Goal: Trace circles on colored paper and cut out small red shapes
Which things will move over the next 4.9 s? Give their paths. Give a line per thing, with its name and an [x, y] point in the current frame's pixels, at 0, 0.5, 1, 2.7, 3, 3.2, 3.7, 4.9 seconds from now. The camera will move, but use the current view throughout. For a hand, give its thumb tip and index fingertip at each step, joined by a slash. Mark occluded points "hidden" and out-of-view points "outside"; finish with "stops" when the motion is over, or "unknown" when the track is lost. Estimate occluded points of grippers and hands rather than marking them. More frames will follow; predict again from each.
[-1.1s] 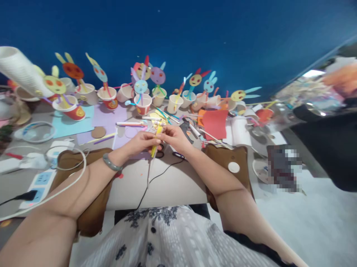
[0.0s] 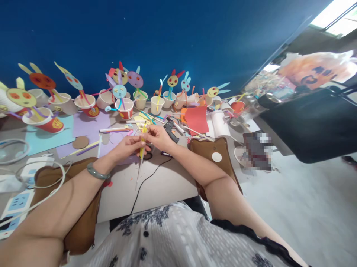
smartphone: [258, 151] [258, 151] hidden [255, 147] [257, 149] [262, 152] [222, 156] [227, 151]
right hand: [139, 135]/[146, 137] [140, 132]/[145, 135] [138, 133]/[147, 134] [242, 154]/[264, 150] [244, 157]/[277, 150] [246, 161]/[291, 149] [206, 169]/[241, 154] [214, 162]/[244, 149]

